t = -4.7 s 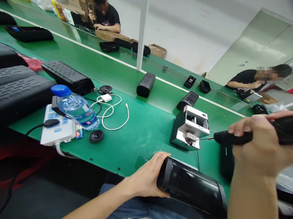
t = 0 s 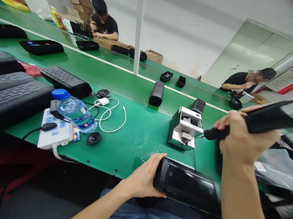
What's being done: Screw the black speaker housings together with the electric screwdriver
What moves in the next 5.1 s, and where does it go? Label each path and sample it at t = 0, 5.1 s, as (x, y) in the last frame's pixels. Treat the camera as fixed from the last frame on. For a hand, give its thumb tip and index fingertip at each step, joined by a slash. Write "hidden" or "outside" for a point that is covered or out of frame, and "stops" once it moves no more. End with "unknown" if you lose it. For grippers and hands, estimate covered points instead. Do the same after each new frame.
glossy black speaker housing: (188, 186) (178, 184)

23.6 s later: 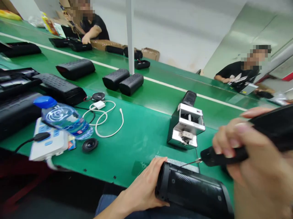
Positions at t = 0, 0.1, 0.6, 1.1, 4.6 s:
black electric screwdriver: (261, 135) (266, 132) (233, 157) (290, 167) (263, 111)
glossy black speaker housing: (192, 191) (189, 189) (186, 183) (183, 178) (192, 191)
left hand: (166, 213)/(168, 160) (165, 204)/(167, 160) unknown
right hand: (227, 124)/(243, 118) (217, 127)/(228, 123) (206, 146)/(204, 149) (244, 142)/(246, 134) (227, 106)/(238, 106)

